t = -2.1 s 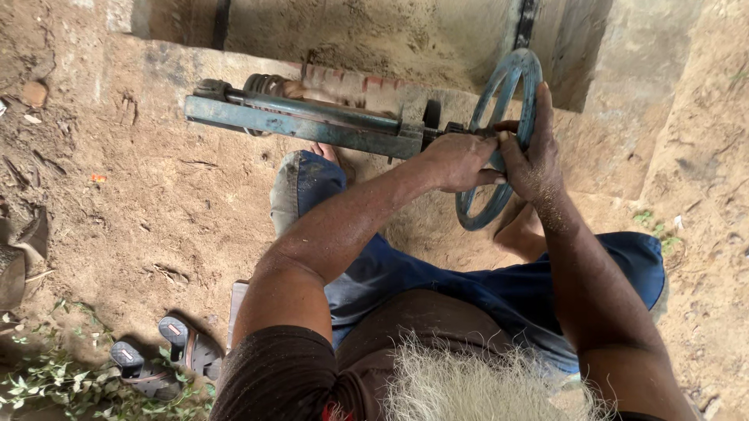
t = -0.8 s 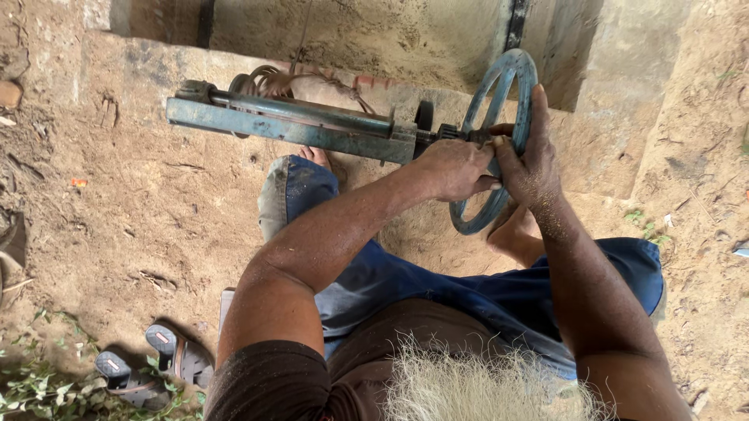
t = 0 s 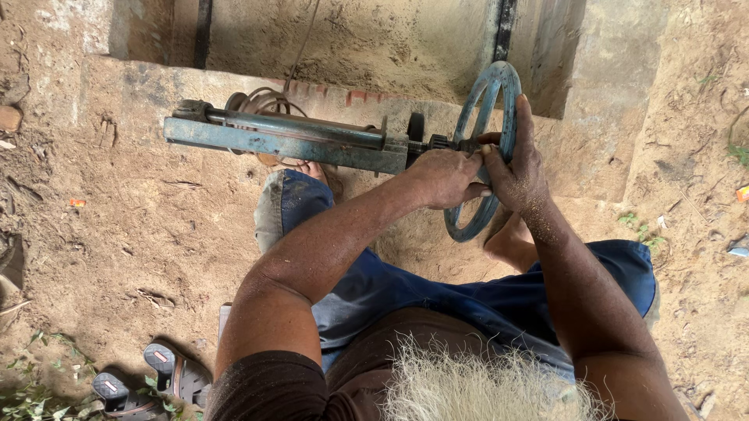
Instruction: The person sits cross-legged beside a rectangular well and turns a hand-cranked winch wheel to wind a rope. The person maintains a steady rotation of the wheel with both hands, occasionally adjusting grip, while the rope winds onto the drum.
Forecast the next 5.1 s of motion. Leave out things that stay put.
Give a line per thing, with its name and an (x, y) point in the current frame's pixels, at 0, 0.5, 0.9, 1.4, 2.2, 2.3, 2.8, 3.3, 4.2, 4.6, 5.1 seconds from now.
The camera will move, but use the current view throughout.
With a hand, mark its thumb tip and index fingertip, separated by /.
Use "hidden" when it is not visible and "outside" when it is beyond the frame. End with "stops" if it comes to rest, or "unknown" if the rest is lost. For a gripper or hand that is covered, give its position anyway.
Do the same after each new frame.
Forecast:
blue spoked winch wheel: (482, 151) (484, 150) (485, 152) (488, 157) (468, 137) (467, 136) (461, 129) (459, 126) (447, 109) (456, 99) (454, 133)
winch drum with brown rope: (269, 106) (269, 106) (269, 106) (269, 106) (276, 105) (269, 106) (252, 108) (242, 105) (224, 104) (240, 73) (237, 89)
left hand: (488, 196)/(470, 170) (488, 197)/(470, 168) (491, 198)/(470, 170) (474, 153)/(464, 134) (431, 124)/(414, 112) (439, 123)/(421, 111) (456, 133)/(441, 112) (460, 133)/(451, 100) (411, 50)/(395, 47) (406, 68)/(389, 63) (430, 106)/(416, 98)
right hand: (491, 146)/(525, 98) (492, 146)/(526, 97) (494, 149)/(528, 100) (491, 144)/(532, 104) (488, 139)/(492, 118) (474, 177)/(476, 153) (481, 197)/(479, 182) (457, 201)/(464, 195) (463, 101)/(476, 77) (467, 70)/(481, 40) (472, 57)/(485, 46)

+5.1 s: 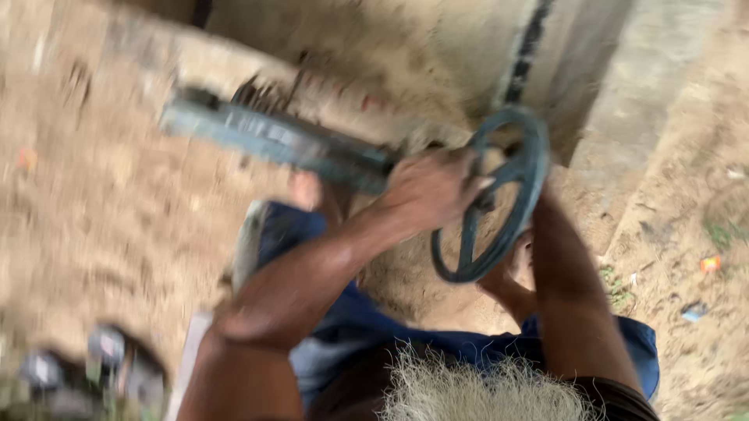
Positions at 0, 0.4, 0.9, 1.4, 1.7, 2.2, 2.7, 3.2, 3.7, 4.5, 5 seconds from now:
blue spoked winch wheel: (489, 194) (496, 179) (476, 188) (478, 190) (494, 203) (503, 218) (502, 182) (491, 205) (486, 188) (486, 188) (491, 182)
winch drum with brown rope: (272, 103) (278, 87) (269, 93) (275, 96) (300, 131) (299, 139) (273, 111) (283, 110) (292, 108) (286, 104) (294, 107)
left hand: (491, 177)/(471, 160) (507, 198)/(488, 177) (491, 208)/(481, 171) (490, 208)/(476, 180) (504, 222)/(497, 203) (542, 230)/(542, 199) (532, 197)/(515, 177) (509, 232)/(510, 205) (499, 233)/(490, 205) stops
right hand: (515, 113)/(530, 104) (540, 242)/(537, 235) (531, 143)/(531, 132) (481, 160)/(487, 158) (542, 114)/(549, 108) (559, 133)/(565, 128) (567, 130)/(575, 124) (477, 214)/(478, 212) (513, 226)/(518, 224) (524, 237)/(514, 228) (499, 148)/(502, 140)

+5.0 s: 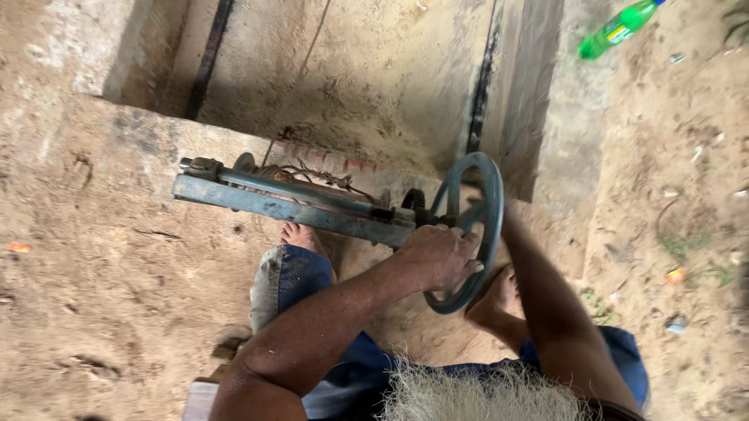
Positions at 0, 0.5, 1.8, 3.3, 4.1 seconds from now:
blue spoked winch wheel: (463, 232) (454, 234) (456, 235) (458, 239) (445, 247)
left hand: (477, 273)/(463, 254) (479, 273)/(463, 254) (476, 270)/(464, 250) (474, 278)/(454, 261) (476, 265)/(447, 257)
right hand: (464, 202)/(466, 195) (468, 306)/(466, 301) (438, 283)/(436, 288) (499, 251)/(505, 246) (440, 313)/(446, 311)

